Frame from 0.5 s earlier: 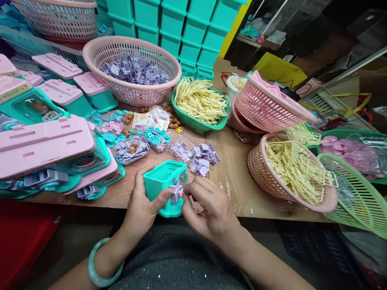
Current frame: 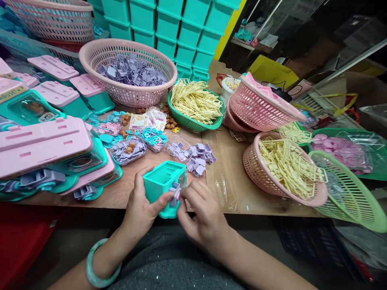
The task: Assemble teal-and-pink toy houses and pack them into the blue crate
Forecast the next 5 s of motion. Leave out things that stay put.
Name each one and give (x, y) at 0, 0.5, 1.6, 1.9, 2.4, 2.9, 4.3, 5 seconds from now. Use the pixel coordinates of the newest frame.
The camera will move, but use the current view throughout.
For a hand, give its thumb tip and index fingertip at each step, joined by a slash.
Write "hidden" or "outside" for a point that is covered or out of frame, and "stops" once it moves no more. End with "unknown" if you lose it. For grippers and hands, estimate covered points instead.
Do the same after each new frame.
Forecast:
teal toy house body: (164, 188) (162, 192) (179, 182) stops
small pink knob: (178, 194) (168, 190) hidden hidden hidden hidden hidden hidden
small yellow toy figure: (175, 130) (175, 130) (175, 130) (174, 128) (171, 124) (141, 135) hidden hidden
printed sticker sheet: hidden hidden hidden hidden (144, 106) hidden (126, 113) (172, 125)
left hand: (171, 191)/(153, 171) (160, 180)/(153, 169) (166, 162)/(176, 150) (177, 156)/(181, 156) (176, 122)/(169, 117) (154, 129)/(148, 133) (125, 105)/(121, 105) (167, 114)/(167, 111)
right hand: (183, 199)/(181, 209) (182, 197)/(181, 200) (202, 140)/(199, 141) (179, 135)/(173, 136) (175, 129)/(170, 129) (134, 117)/(133, 116) (142, 100)/(158, 113) (176, 122)/(179, 135)

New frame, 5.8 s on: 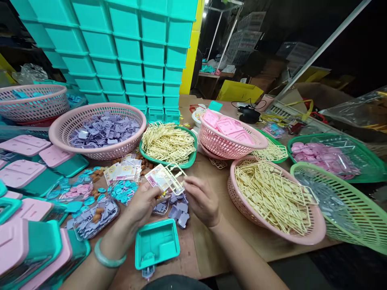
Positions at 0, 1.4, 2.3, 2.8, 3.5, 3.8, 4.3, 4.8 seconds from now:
printed sticker sheet: (158, 178) (166, 182) (183, 189) (183, 194) (162, 204) (154, 212) hidden hidden
cream plastic parts frame: (174, 178) (176, 192) (196, 200) (195, 208) (176, 215) (165, 221) (155, 249) (150, 255)
cream plastic parts frame: (219, 164) (205, 168) (197, 201) (196, 205) (177, 212) (166, 217) (156, 246) (151, 253)
cream plastic parts frame: hidden hidden hidden (266, 171) (178, 206) (167, 210) (159, 236) (156, 242)
left hand: (167, 190)/(167, 173) (173, 186)/(175, 176) (197, 192)/(194, 179) (193, 200)/(192, 186) (161, 191)/(172, 189) (169, 206)/(166, 202) (155, 275)/(151, 221) (154, 269)/(152, 227)
right hand: (188, 186)/(181, 179) (204, 177)/(208, 166) (230, 190)/(228, 183) (270, 177)/(262, 175) (171, 216)/(170, 197) (162, 225)/(162, 196) (168, 245)/(156, 246) (165, 252)/(147, 239)

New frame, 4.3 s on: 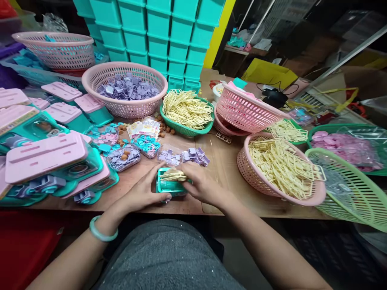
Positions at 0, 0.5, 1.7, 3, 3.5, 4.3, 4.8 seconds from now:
teal toy house body: (171, 184) (167, 183) (167, 182) (211, 163) stops
cream plastic parts frame: (173, 176) (169, 180) (166, 180) hidden hidden (169, 177) (169, 177)
cream plastic parts frame: (174, 175) (170, 180) (166, 180) hidden hidden (169, 177) (169, 177)
cream plastic parts frame: (174, 174) (170, 179) (166, 178) hidden hidden (169, 175) (169, 175)
pink roof lid: hidden hidden hidden (248, 89) (244, 98) (228, 153) (225, 153)
pink roof lid: hidden hidden hidden hidden hidden (224, 153) (217, 144)
left hand: (170, 195)/(168, 163) (169, 194)/(168, 169) (162, 196)/(162, 169) (252, 94)/(252, 86) (245, 101)/(245, 95) (218, 160)/(224, 157) (198, 151)/(197, 147)
right hand: (182, 178)/(173, 178) (178, 185)/(165, 173) (169, 141)/(165, 140) (245, 108)/(252, 89) (243, 109)/(249, 95) (221, 180)/(220, 161) (188, 160)/(199, 147)

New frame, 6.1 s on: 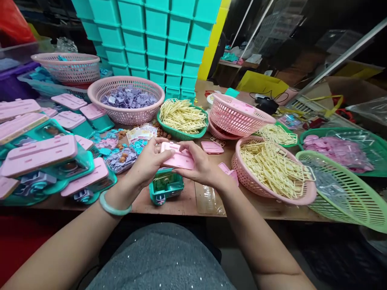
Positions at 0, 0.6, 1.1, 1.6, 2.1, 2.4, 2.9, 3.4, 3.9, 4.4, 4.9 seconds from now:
teal toy house body: (166, 185) (161, 196) (162, 193) (150, 197) (126, 204) (116, 225) (128, 211) (122, 196) (127, 191) stops
pink roof lid: (178, 156) (161, 185) (159, 184) (146, 180) (122, 194) (107, 212) (122, 201) (119, 183) (126, 174) stops
pink roof lid: (229, 173) (229, 173) (229, 173) (229, 173) (229, 173) (229, 173) (229, 173) (229, 173) (221, 173) (200, 162) (200, 162)
left hand: (175, 151)/(167, 142) (152, 182)/(154, 171) (156, 190)/(153, 172) (138, 185)/(141, 172) (84, 216)/(51, 213) (102, 238)/(70, 207) (123, 214)/(109, 190) (131, 197)/(129, 182) (154, 204)/(154, 190) (171, 192)/(173, 183) (176, 191)/(176, 174)
right hand: (177, 169)/(178, 150) (164, 201)/(157, 174) (168, 179)/(162, 163) (166, 203)/(162, 170) (139, 209)/(134, 187) (140, 217)/(131, 189) (143, 212)/(133, 190) (137, 211)/(139, 177) (214, 184)/(218, 173) (168, 167)/(162, 163) (184, 168)/(178, 161)

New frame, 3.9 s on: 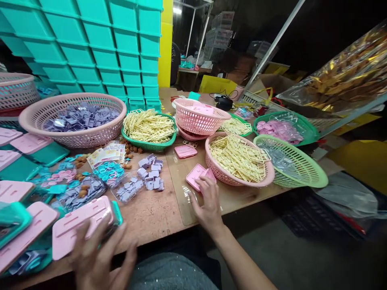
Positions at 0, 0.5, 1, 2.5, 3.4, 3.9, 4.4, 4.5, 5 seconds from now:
pink roof lid: (199, 176) (178, 169) stops
left hand: (130, 240)/(122, 226) (149, 216)/(150, 206) (156, 211)/(153, 192) (161, 193)/(158, 180) unknown
right hand: (192, 192)/(193, 180) (143, 187)/(135, 184) (161, 183)/(152, 177) (168, 138)/(164, 140) (153, 204)/(154, 189) (152, 204)/(157, 195) (123, 142)/(111, 133) (117, 131)/(106, 124) (140, 104)/(143, 101)

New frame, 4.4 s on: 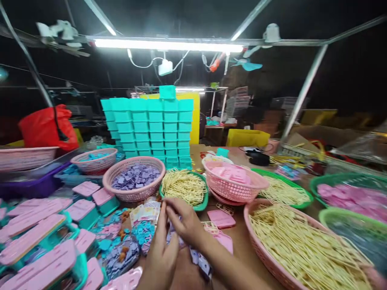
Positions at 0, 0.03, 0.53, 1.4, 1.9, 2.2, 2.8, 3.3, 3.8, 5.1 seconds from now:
teal toy house body: hidden hidden hidden (166, 160) (176, 139) (179, 165) outside outside outside outside
teal toy house body: hidden hidden hidden (181, 159) (189, 139) (194, 158) outside (219, 285) stops
teal toy house body: hidden hidden hidden (195, 162) (189, 154) (208, 187) outside outside stops
left hand: (173, 224)/(166, 202) (170, 211)/(164, 192) (170, 163)/(169, 160) (175, 160)/(173, 159) (173, 134)/(175, 132) unknown
right hand: (170, 208)/(162, 200) (166, 197)/(159, 191) (179, 163)/(181, 160) (181, 161)/(183, 159) (189, 146)/(188, 145) (203, 171)/(207, 171) outside outside/(255, 280) (177, 230)/(179, 229) (179, 243)/(177, 239)

